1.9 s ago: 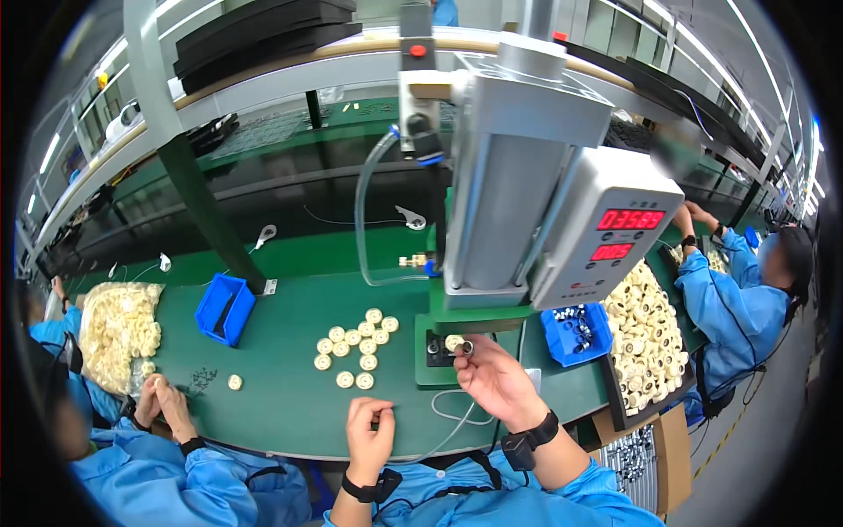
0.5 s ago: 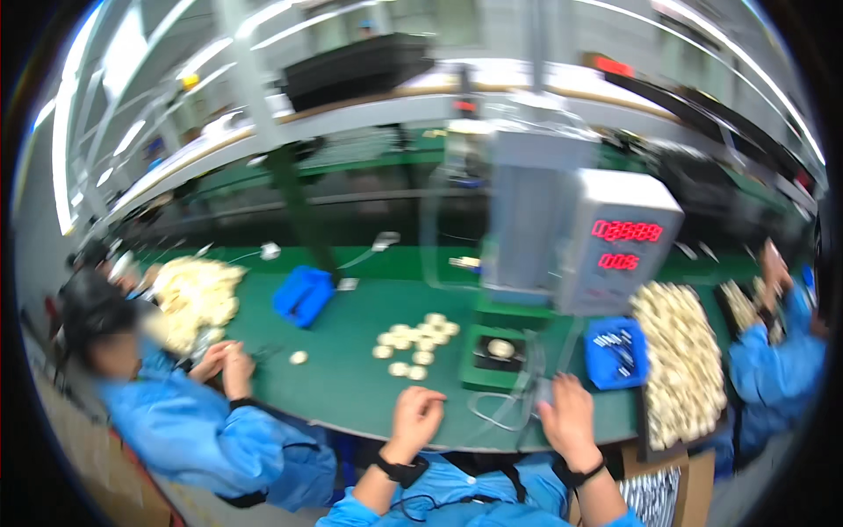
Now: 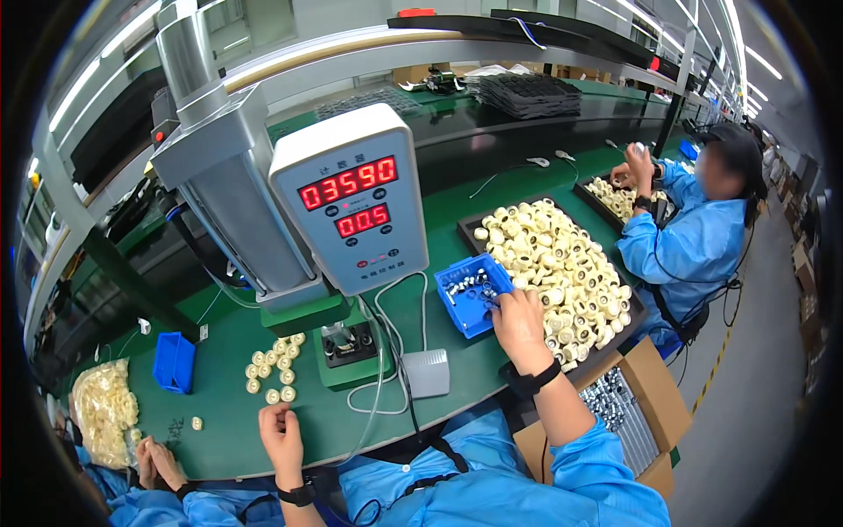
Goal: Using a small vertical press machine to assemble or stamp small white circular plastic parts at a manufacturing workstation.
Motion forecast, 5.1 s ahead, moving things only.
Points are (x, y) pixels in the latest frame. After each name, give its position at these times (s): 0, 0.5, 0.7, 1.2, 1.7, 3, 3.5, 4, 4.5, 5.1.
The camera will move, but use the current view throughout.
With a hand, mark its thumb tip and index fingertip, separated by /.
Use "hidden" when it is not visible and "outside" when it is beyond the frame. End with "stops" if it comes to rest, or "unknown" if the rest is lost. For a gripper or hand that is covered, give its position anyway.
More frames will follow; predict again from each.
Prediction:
cream round plastic cap: (287, 394) (287, 394) (285, 395) (293, 396) (342, 340) (344, 344) (344, 344) (344, 344) (344, 344) hidden
small metal insert: hidden hidden hidden (478, 303) (428, 358) (426, 334) hidden hidden hidden hidden
left hand: (290, 415)/(287, 407) (294, 410)/(283, 394) (297, 409)/(286, 392) (306, 407)/(291, 394) (353, 352)/(344, 335) (297, 419)/(293, 412) (304, 418)/(303, 413) (302, 418)/(300, 414) stops
right hand: (494, 311)/(498, 305) (498, 303)/(500, 301) (494, 308)/(501, 302) (482, 311)/(480, 309) (434, 362)/(429, 357) (435, 329)/(431, 327) (354, 326)/(349, 316) (371, 361)/(357, 344) (424, 373)/(423, 354) (476, 302)/(476, 299)

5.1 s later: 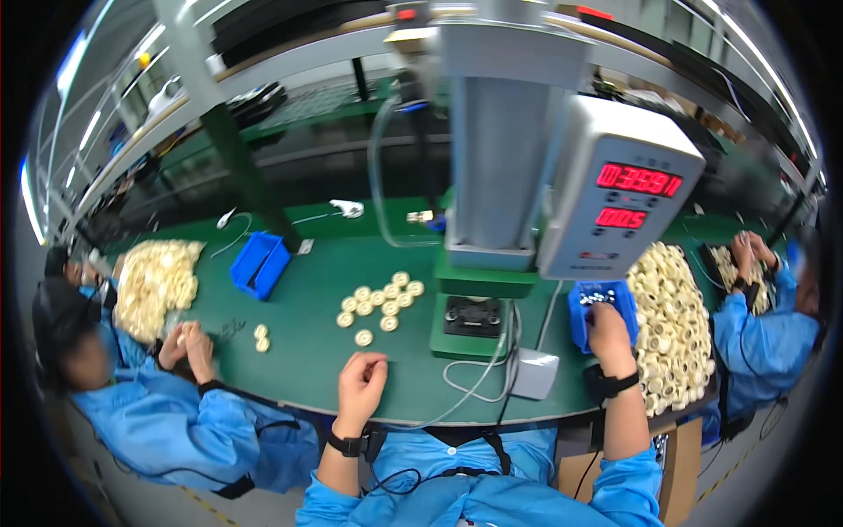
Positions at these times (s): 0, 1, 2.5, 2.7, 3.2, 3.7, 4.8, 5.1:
cream round plastic cap: (364, 337) (442, 332) (474, 317) (474, 317) (474, 317) hidden hidden (494, 313)
cream round plastic cap: (345, 319) (345, 319) (345, 319) (345, 319) (345, 319) (356, 342) (439, 317) (462, 310)
left hand: (379, 363)/(380, 360) (442, 347)/(433, 324) (386, 376)/(386, 372) (387, 378)/(388, 372) (376, 369)/(363, 340) (358, 358)/(351, 338) (462, 315)/(459, 301) (457, 318)/(452, 306)
right hand: (591, 318)/(591, 315) (503, 330)/(536, 285) (490, 301)/(485, 287) (490, 306)/(483, 291) (533, 382)/(539, 362) (597, 317)/(595, 312) (462, 305)/(489, 264) (504, 325)/(531, 290)

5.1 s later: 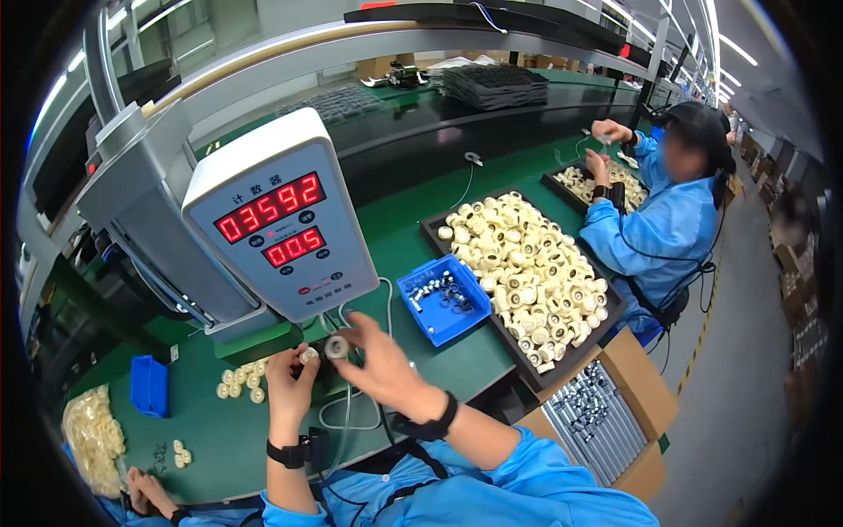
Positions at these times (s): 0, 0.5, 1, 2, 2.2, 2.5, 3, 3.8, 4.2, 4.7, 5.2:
cream round plastic cap: (308, 356) (310, 359) (310, 359) (310, 359) (310, 359) (310, 359) (318, 350) (331, 336) (429, 334) hidden hidden
cream round plastic cap: hidden hidden hidden hidden hidden hidden hidden (192, 441) (201, 447) (256, 443) (308, 357)
small metal insert: hidden (521, 282) (342, 372) hidden hidden hidden hidden hidden hidden hidden hidden
small metal insert: hidden hidden hidden hidden hidden hidden hidden hidden hidden (533, 309) (415, 393)
left hand: (312, 364)/(304, 354) (324, 368)/(311, 348) (273, 446)/(265, 440) (278, 450)/(277, 449) (277, 452)/(275, 451) (272, 451)/(272, 451) (274, 449)/(274, 450) (233, 457)/(221, 448) (218, 459)/(202, 448) (265, 450)/(251, 443) (318, 369)/(306, 352)
right hand: (342, 357)/(354, 312) (504, 293)/(519, 276) (342, 382)/(345, 366) (311, 361)/(310, 338) (368, 387)/(358, 361) (399, 389)/(396, 369) (453, 303)/(454, 302) (332, 346)/(339, 303) (425, 347)/(451, 307) (518, 322)/(530, 307) (427, 388)/(418, 389)

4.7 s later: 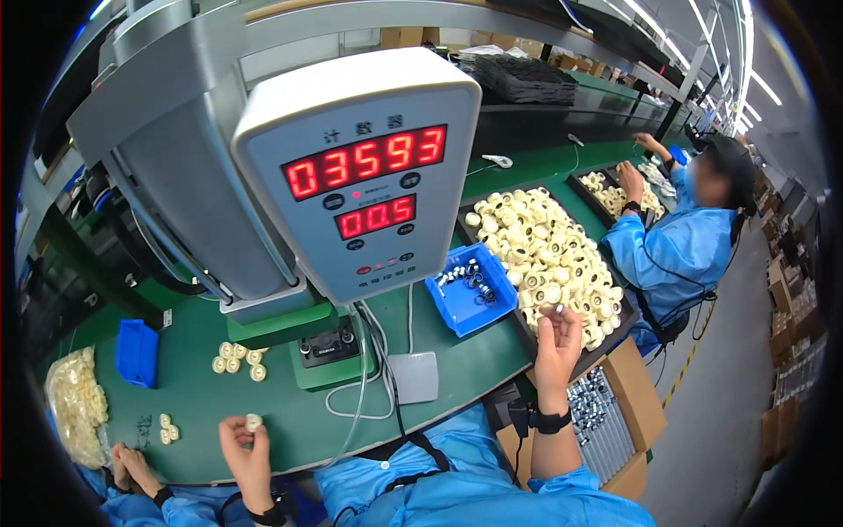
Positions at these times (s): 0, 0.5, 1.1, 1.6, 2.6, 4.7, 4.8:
cream round plastic cap: (253, 423) (326, 335) (327, 334) (326, 342) (326, 342) hidden hidden
cream round plastic cap: (258, 373) (258, 373) (258, 373) (258, 373) (258, 373) (279, 384) (285, 379)
small metal insert: (558, 310) (438, 384) (397, 383) (363, 347) hidden hidden hidden
left hand: (261, 429)/(247, 421) (331, 349)/(320, 329) (338, 344)/(319, 330) (329, 374)/(304, 339) (274, 424)/(269, 414) (291, 393)/(279, 385) (298, 388)/(284, 380)
right hand: (543, 321)/(555, 307) (451, 379)/(442, 380) (404, 388)/(399, 362) (341, 351)/(348, 311) (418, 387)/(415, 359) (353, 329)/(356, 327) (347, 319)/(352, 316)

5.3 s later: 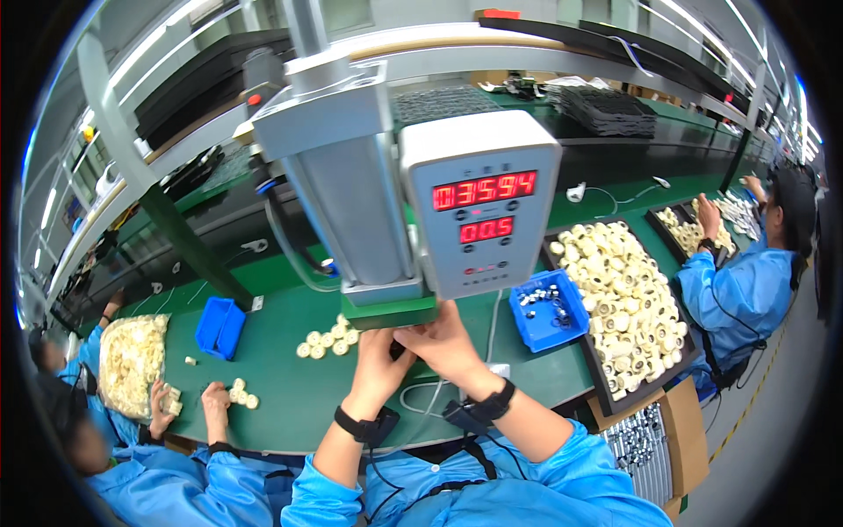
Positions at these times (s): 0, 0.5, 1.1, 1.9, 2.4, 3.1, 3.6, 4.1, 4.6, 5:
cream round plastic cap: (384, 355) (406, 337) (407, 339) (407, 342) (407, 342) (407, 342) (472, 326) (531, 309) (579, 293) hidden
cream round plastic cap: (303, 350) (303, 350) (303, 350) (303, 350) (303, 350) (303, 350) (303, 350) (303, 350) (302, 353) (343, 379)
left hand: (408, 351)/(403, 332) (409, 347)/(404, 340) (416, 351)/(416, 337) (365, 391)/(357, 372) (330, 422)/(330, 417) (327, 418)/(323, 412) (336, 420)/(335, 415) (341, 412)/(339, 405) (300, 363)/(296, 347) (348, 390)/(336, 375)
right hand: (396, 334)/(413, 294) (544, 280)/(562, 267) (499, 344)/(508, 339) (401, 333)/(403, 321) (464, 358)/(466, 337) (530, 343)/(531, 334) (537, 314)/(541, 312) (411, 327)/(433, 284) (565, 302)/(591, 272) (581, 325)/(575, 329)

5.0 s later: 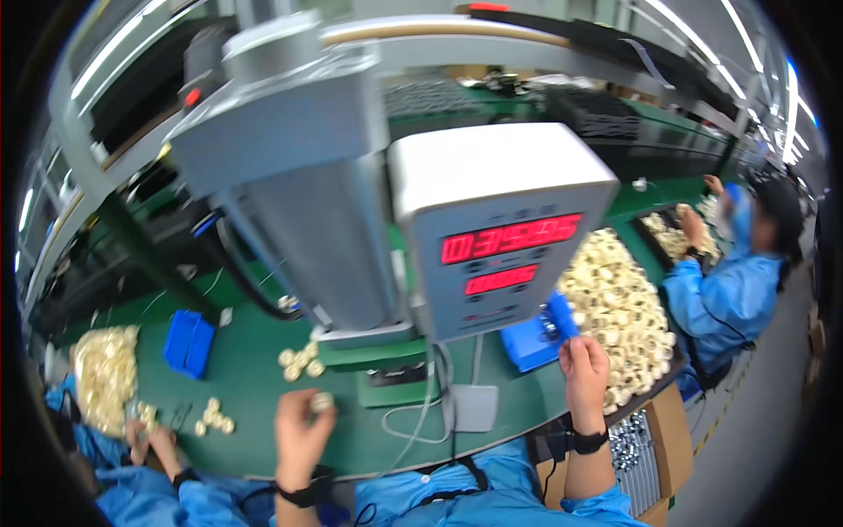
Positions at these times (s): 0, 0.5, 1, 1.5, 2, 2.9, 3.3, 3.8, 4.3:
cream round plastic cap: (321, 402) (342, 391) (365, 379) (390, 365) (390, 365) (409, 358) (419, 355) hidden hidden
cream round plastic cap: (291, 373) (291, 373) (291, 373) (291, 373) (291, 373) (293, 371) (319, 399) (374, 372) (390, 361)
small metal insert: (564, 343) (435, 379) hidden hidden hidden hidden hidden hidden hidden
small metal insert: hidden hidden hidden hidden hidden hidden hidden (599, 287) (484, 383)
left hand: (327, 411)/(313, 395) (397, 368)/(390, 346) (342, 415)/(325, 391) (317, 445)/(316, 438) (308, 443)/(307, 438) (300, 380)/(286, 370) (323, 406)/(307, 399) (380, 383)/(369, 360) (394, 373)/(388, 352)
right hand: (573, 340)/(566, 344) (452, 377)/(434, 363) (403, 348)/(394, 339) (436, 398)/(426, 372) (489, 402)/(491, 388) (479, 351)/(488, 322) (397, 364)/(421, 304) (577, 298)/(593, 282) (474, 393)/(496, 367)

